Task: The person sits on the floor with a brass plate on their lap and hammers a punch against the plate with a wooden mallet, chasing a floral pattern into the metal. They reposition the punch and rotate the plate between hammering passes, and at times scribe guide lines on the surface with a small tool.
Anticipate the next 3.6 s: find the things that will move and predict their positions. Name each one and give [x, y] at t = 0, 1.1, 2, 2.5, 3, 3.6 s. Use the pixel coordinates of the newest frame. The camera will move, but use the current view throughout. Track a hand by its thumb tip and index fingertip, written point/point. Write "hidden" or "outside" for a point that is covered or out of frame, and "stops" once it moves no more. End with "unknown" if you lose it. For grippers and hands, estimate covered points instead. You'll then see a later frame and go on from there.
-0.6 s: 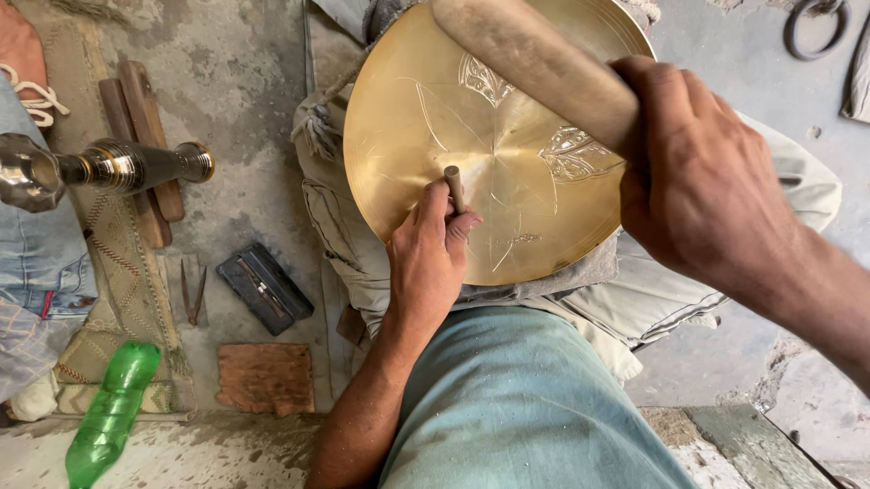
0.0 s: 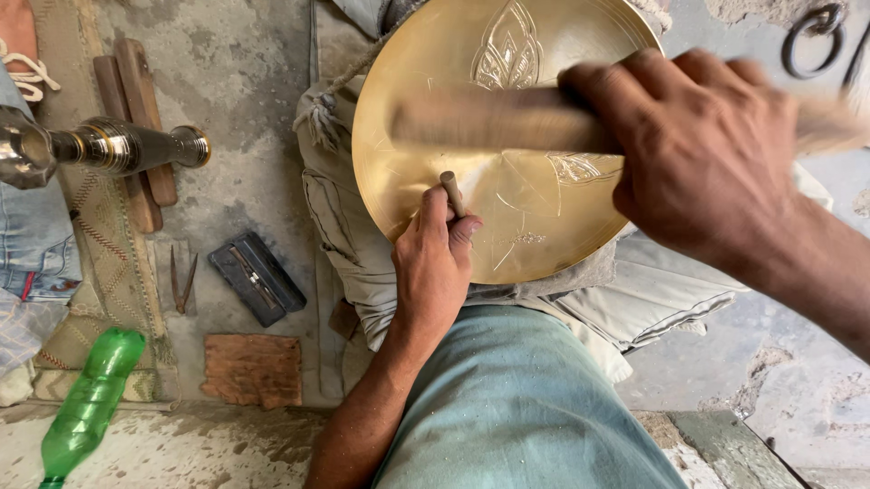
wooden mallet: [639, 122] [635, 118] [698, 163] [716, 155] [681, 129] [686, 143]
metal punch: [454, 198] [449, 208] [502, 212] [492, 211] stops
round brass plate: [506, 133] [506, 133] [564, 131] [575, 134] stops
left hand: [479, 218]/[455, 202] [480, 226]/[451, 220] [529, 232]/[498, 218] [522, 229]/[491, 220] [525, 231]/[493, 220] [527, 235]/[494, 230]
right hand: [625, 127]/[583, 79] [594, 112]/[557, 79] [685, 177]/[699, 127] [710, 171]/[726, 103] [675, 126]/[655, 94] [672, 118]/[656, 108]

